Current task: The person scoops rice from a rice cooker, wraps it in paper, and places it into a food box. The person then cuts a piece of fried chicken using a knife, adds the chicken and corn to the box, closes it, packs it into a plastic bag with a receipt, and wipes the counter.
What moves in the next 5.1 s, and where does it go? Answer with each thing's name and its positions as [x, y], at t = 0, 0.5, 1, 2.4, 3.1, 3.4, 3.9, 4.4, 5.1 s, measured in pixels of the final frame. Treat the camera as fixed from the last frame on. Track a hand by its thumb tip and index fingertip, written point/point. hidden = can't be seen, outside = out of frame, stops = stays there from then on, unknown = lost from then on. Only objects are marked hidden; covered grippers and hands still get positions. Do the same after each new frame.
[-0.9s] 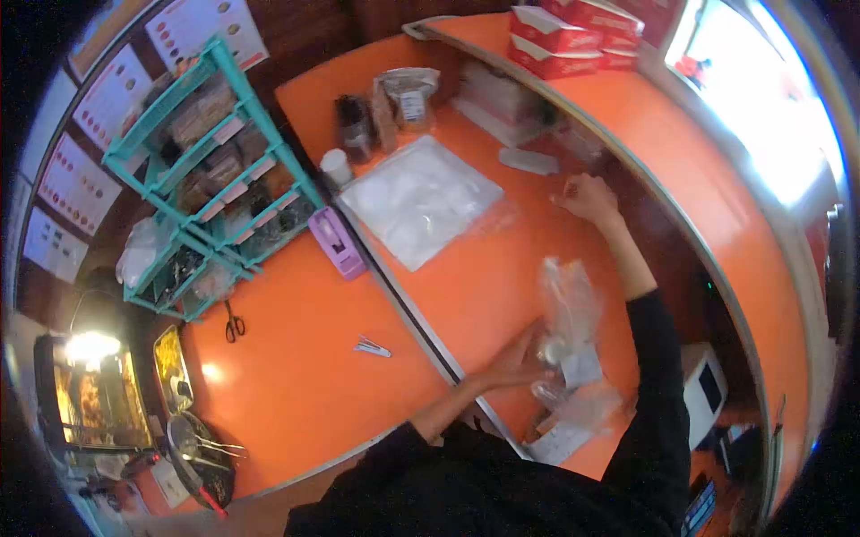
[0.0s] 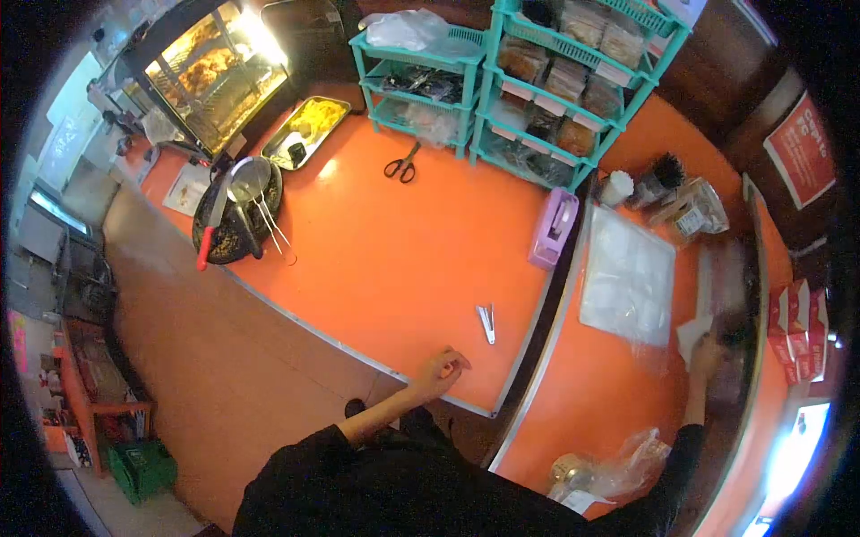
white paper napkin: [693, 336] [516, 210] [484, 209] [426, 158] [367, 137] [296, 227] [342, 217] [463, 233] [391, 301]
black-handled scissors: [404, 164] [404, 164] [404, 164] [351, 227] [323, 261] [298, 272] [286, 313] [315, 323] [348, 320]
left hand: [459, 371]/[466, 369] [416, 313]/[421, 312] [446, 217]/[453, 203] [364, 234]/[351, 227] [327, 282]/[313, 264] [298, 293]/[289, 277] [294, 331]/[288, 321] [326, 347]/[318, 338] [355, 345]/[350, 338]
right hand: [707, 339]/[710, 336] [514, 205]/[525, 191] [494, 214]/[500, 208] [426, 162]/[433, 147] [368, 147]/[370, 131] [304, 229]/[293, 211] [345, 231]/[343, 209] [458, 245]/[462, 224] [398, 311]/[408, 287]

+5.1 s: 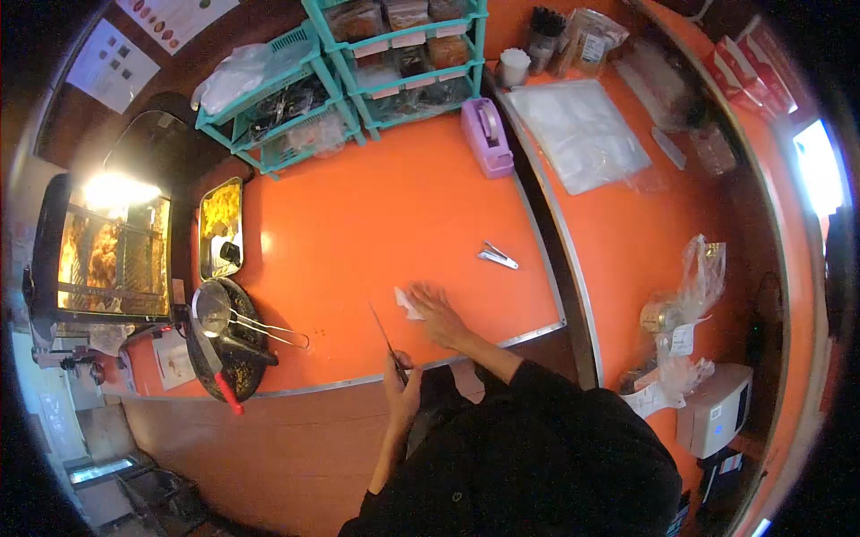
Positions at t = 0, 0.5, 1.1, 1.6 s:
white paper napkin: [408, 303] [538, 275] [434, 300] [430, 266]
black-handled scissors: [391, 349] [506, 243] [343, 301] [358, 413]
small silver stapler: [499, 256] [504, 260] [357, 290] [370, 395]
left hand: [414, 364]/[406, 363] [490, 261]/[499, 244] [365, 307]/[362, 309] [373, 412]/[368, 410]
right hand: [421, 306]/[413, 281] [534, 287]/[544, 267] [445, 318]/[441, 292] [416, 289]/[431, 261]

